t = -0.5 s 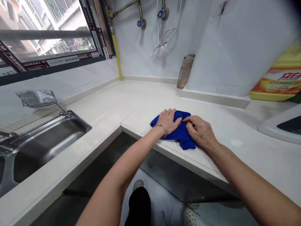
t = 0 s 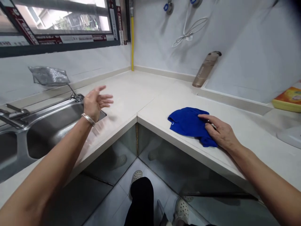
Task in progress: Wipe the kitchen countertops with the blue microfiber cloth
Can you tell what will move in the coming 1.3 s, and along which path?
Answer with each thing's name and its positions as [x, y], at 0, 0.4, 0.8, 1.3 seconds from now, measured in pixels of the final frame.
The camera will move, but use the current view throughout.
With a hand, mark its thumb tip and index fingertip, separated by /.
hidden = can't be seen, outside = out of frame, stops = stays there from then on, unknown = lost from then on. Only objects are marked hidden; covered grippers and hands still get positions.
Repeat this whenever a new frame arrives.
blue microfiber cloth: [192, 125] [191, 126] [192, 125] [235, 159]
left hand: [101, 90]/[107, 90] [109, 113]/[112, 110] [123, 127]/[125, 117] [125, 129]/[127, 116]
right hand: [206, 125]/[198, 117] [184, 119]/[188, 115] [180, 124]/[180, 115] [219, 168]/[211, 147]

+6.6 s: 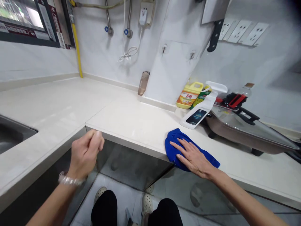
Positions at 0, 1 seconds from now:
blue microfiber cloth: [187, 151] [166, 119]
left hand: [97, 136]/[98, 150] [104, 122]/[99, 127]
right hand: [177, 156]/[171, 144] [156, 116]/[158, 111]

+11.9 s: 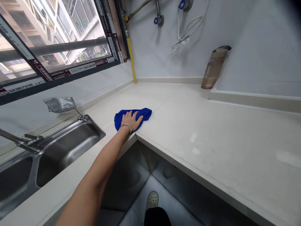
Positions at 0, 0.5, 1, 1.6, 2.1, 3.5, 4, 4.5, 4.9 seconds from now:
blue microfiber cloth: [131, 119] [152, 115] [189, 127] [227, 156] [256, 172] [263, 117] [274, 130] [300, 166] outside
left hand: [143, 116]/[137, 112] [166, 114]/[158, 109] [211, 134]/[197, 120] [275, 182]/[246, 149] outside/[282, 171] outside/[285, 108] outside outside unknown

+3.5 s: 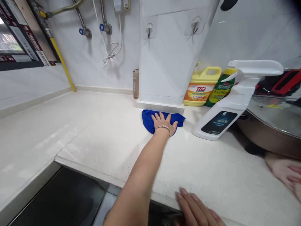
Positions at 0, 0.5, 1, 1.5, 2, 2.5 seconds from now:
blue microfiber cloth: [162, 121] [165, 130] [171, 153] [231, 187] [256, 187] [236, 168]
left hand: [178, 122]/[169, 115] [185, 136]/[175, 124] [199, 167]/[186, 145] outside/[263, 191] [286, 221]/[265, 191] [288, 203]/[271, 179]
right hand: [182, 220]/[179, 195] [182, 216]/[177, 197] outside outside [290, 222]/[273, 197] [272, 199]/[264, 175]

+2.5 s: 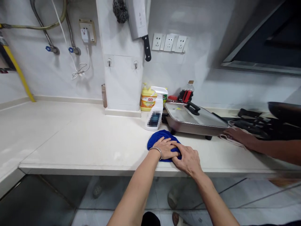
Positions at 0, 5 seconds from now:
blue microfiber cloth: [164, 145] outside
left hand: [180, 155]/[178, 147] [1, 190]/[1, 176]
right hand: [176, 155]/[173, 145] [122, 155]/[121, 156]

